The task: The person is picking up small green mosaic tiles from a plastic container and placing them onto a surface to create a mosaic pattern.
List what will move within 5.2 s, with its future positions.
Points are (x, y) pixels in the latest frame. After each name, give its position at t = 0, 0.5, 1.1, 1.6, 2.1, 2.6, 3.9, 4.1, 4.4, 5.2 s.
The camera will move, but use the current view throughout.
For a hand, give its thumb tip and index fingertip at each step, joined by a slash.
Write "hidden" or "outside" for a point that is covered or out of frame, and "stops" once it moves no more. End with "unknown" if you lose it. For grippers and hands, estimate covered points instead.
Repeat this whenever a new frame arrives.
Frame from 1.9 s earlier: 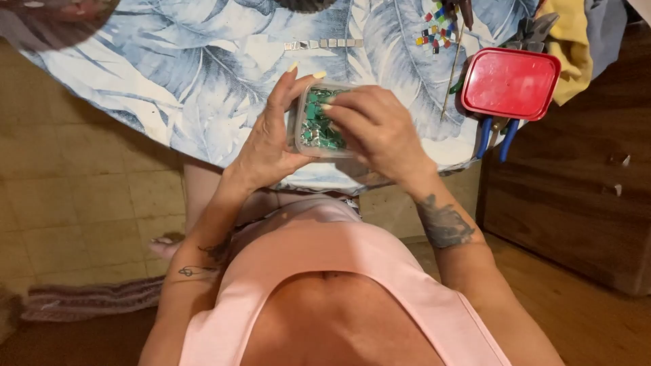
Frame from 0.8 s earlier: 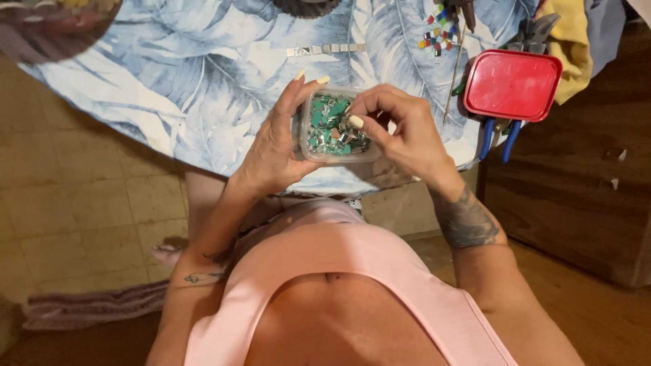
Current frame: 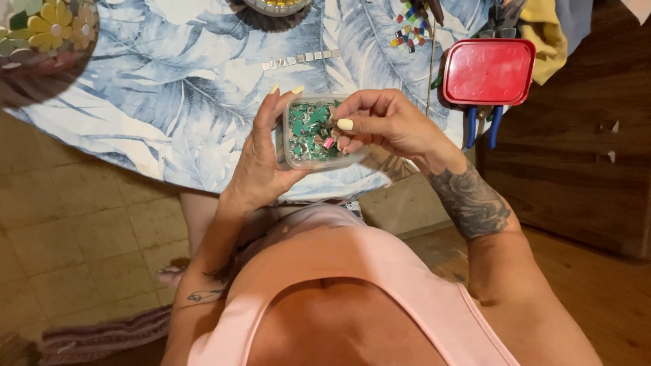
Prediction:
small green-backed mirror tile: (337, 123) (352, 80) (354, 51) (349, 54) (348, 67) (343, 70) hidden hidden hidden hidden
left hand: (322, 165)/(276, 92) (319, 162)/(272, 90) (319, 163)/(273, 105) (321, 159)/(275, 105) (319, 159)/(275, 118) (321, 161)/(277, 122) (315, 159)/(273, 117) (316, 164)/(273, 115) (320, 163)/(273, 116) (320, 162)/(276, 120)
right hand: (344, 126)/(332, 120) (363, 70)/(360, 70) (361, 54)/(359, 46) (356, 54)/(357, 49) (356, 69)/(352, 50) (345, 68)/(352, 64) (293, 109)/(296, 107) (302, 124)/(301, 111) (321, 140)/(320, 132) (294, 117)/(300, 111)

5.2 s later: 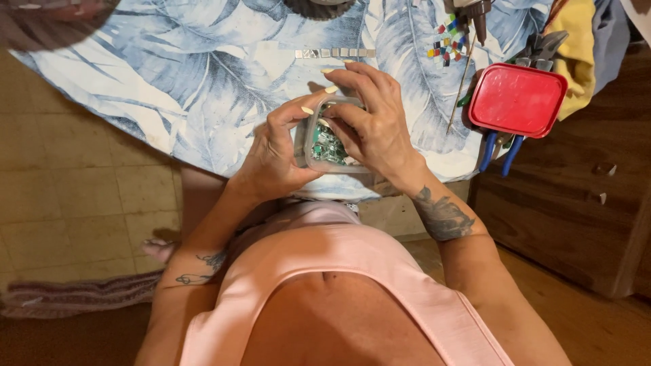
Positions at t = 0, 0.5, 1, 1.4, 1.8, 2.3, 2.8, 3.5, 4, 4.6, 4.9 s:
clear plastic container of green tiles: (344, 135) (343, 134) (344, 135) (349, 134) (349, 135) (347, 137) (349, 136) (353, 130) stops
small mirror tile piece: hidden hidden hidden (374, 90) (366, 111) hidden hidden hidden hidden hidden hidden
left hand: (340, 166)/(305, 115) (341, 162)/(307, 112) (342, 167)/(307, 114) (337, 165)/(310, 110) (339, 165)/(308, 112) (342, 170)/(311, 113) (342, 170)/(310, 113) (344, 161)/(312, 111) stops
right hand: (324, 115)/(330, 109) (321, 116)/(324, 112) (329, 118)/(338, 114) (382, 86)/(375, 78) (369, 114)/(374, 96) (327, 108)/(330, 115) (337, 109)/(340, 110) (388, 61)/(404, 51) (391, 57)/(390, 51) stops

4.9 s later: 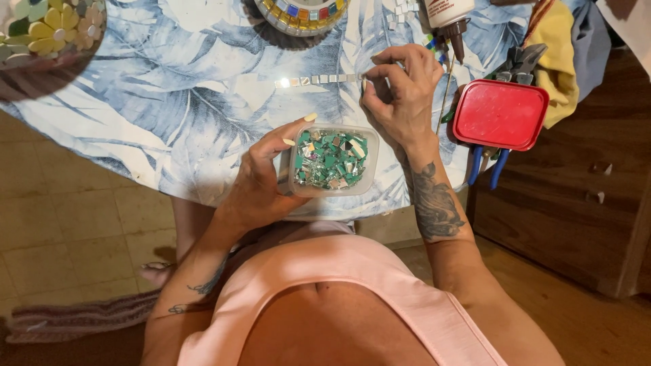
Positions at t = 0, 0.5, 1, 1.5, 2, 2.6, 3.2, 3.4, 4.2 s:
clear plastic container of green tiles: (333, 161) (333, 159) (332, 160) (332, 160) (332, 159) (328, 164) (331, 174) stops
left hand: (321, 191)/(291, 147) (321, 190)/(290, 148) (320, 191)/(290, 149) (319, 188)/(291, 147) (319, 188)/(291, 147) (323, 193)/(285, 146) (328, 202)/(288, 158) (328, 203)/(291, 163) (328, 200)/(289, 157)
right hand: (368, 83)/(372, 77) (367, 83)/(370, 76) (368, 85)/(368, 74) (364, 86)/(369, 75) (370, 85)/(369, 75) (350, 151)/(349, 144) (339, 176)/(329, 169) (329, 172)/(325, 164) (341, 177)/(336, 168)

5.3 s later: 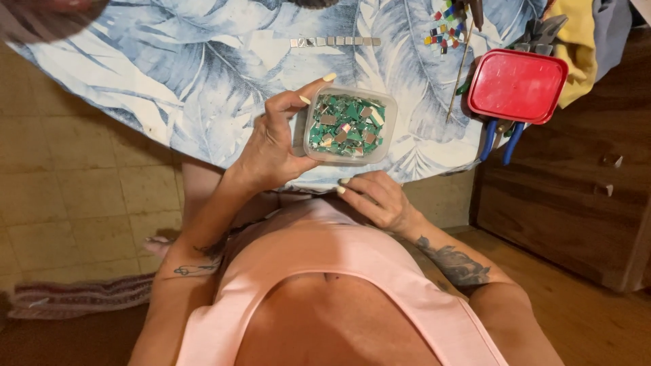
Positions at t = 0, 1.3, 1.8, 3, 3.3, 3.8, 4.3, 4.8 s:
clear plastic container of green tiles: (349, 125) (360, 126) (362, 127) (356, 142) stops
thin mirror tile shard: hidden (463, 87) (424, 126) hidden hidden hidden hidden hidden
left hand: (338, 152)/(304, 108) (340, 158)/(316, 110) (342, 154)/(320, 112) (328, 159)/(315, 123) (332, 159)/(318, 122) (334, 163)/(313, 124) (332, 162)/(317, 119) (323, 168)/(312, 120)
right hand: (346, 195)/(343, 188) (468, 101)/(464, 78) (435, 129)/(427, 124) (353, 147)/(351, 131) (359, 134)/(358, 125) (344, 149)/(339, 142) (361, 141)/(369, 136) (331, 141)/(341, 119)

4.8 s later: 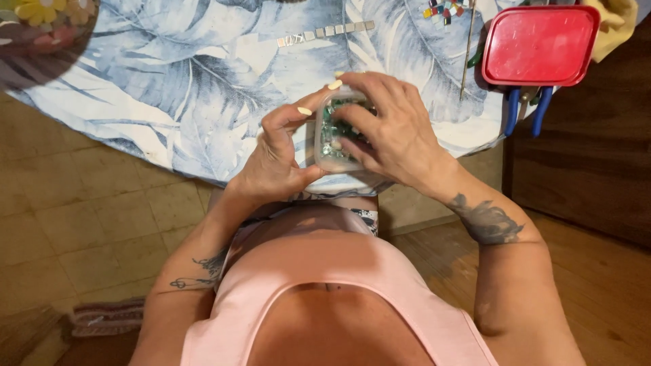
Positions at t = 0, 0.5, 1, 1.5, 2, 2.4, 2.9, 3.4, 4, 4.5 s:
clear plastic container of green tiles: (356, 132) (358, 124) (356, 125) (356, 123) (355, 124) (355, 123) (358, 118) (362, 111) (361, 97) (360, 104)
small square mirror tile: hidden hidden hidden hidden hidden (357, 110) (387, 24) (390, 21) (380, 16) (382, 20)
left hand: (325, 169)/(306, 119) (335, 160)/(309, 112) (337, 162)/(303, 112) (335, 157)/(305, 113) (333, 155)/(307, 114) (331, 156)/(306, 115) (330, 151)/(305, 108) (321, 148)/(304, 106) (336, 137)/(305, 86) (332, 141)/(304, 95)
right hand: (333, 138)/(341, 112) (366, 109)/(358, 94) (335, 124)/(337, 126) (334, 140)/(345, 126) (361, 121)/(373, 105) (375, 115)/(366, 105) (400, 25)/(395, 20) (399, 20)/(400, 10) (390, 13)/(384, 3) (468, 1)/outside

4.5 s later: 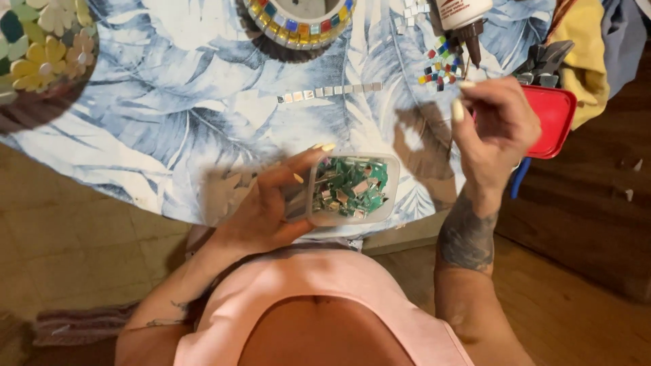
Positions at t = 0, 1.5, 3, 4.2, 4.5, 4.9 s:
clear plastic container of green tiles: (352, 188) (345, 203) (353, 191) (345, 203) (348, 200) (349, 197)
left hand: (322, 217)/(299, 179) (330, 228)/(293, 200) (321, 217)/(299, 182) (318, 230)/(304, 191) (321, 223)/(301, 193) (321, 220)/(300, 198)
right hand: (457, 98)/(464, 89) (317, 208)/(339, 202) (398, 93)/(396, 81) (363, 196)/(358, 195) (356, 226)/(366, 216) (353, 207)/(361, 214)

